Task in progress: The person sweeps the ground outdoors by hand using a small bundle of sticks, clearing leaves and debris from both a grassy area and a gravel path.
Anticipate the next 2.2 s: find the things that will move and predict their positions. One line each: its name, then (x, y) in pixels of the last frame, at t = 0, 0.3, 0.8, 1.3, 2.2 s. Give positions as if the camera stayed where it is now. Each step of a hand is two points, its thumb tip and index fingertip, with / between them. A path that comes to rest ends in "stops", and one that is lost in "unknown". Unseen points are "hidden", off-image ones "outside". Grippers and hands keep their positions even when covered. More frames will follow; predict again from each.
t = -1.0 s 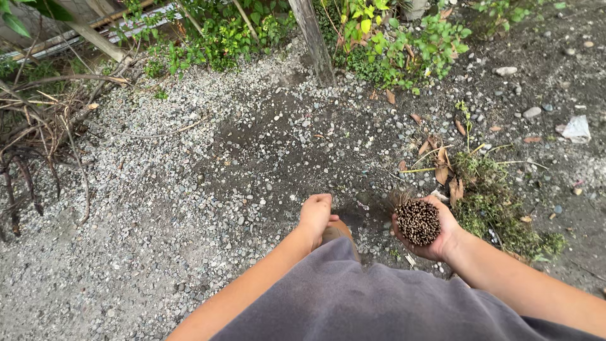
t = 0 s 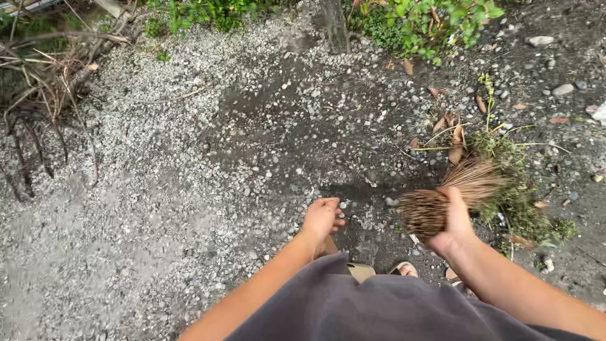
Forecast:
brown stick bundle broom: (445, 199) (361, 204) (433, 178) (302, 152) (337, 102)
left hand: (335, 200)/(339, 200) (335, 205)/(339, 208) (318, 204)/(323, 206) (262, 162)/(272, 172) (285, 146)/(291, 158)
right hand: (445, 188)/(428, 187) (373, 187)/(357, 204) (402, 170)/(388, 173) (314, 142)/(307, 154) (350, 91)/(344, 101)

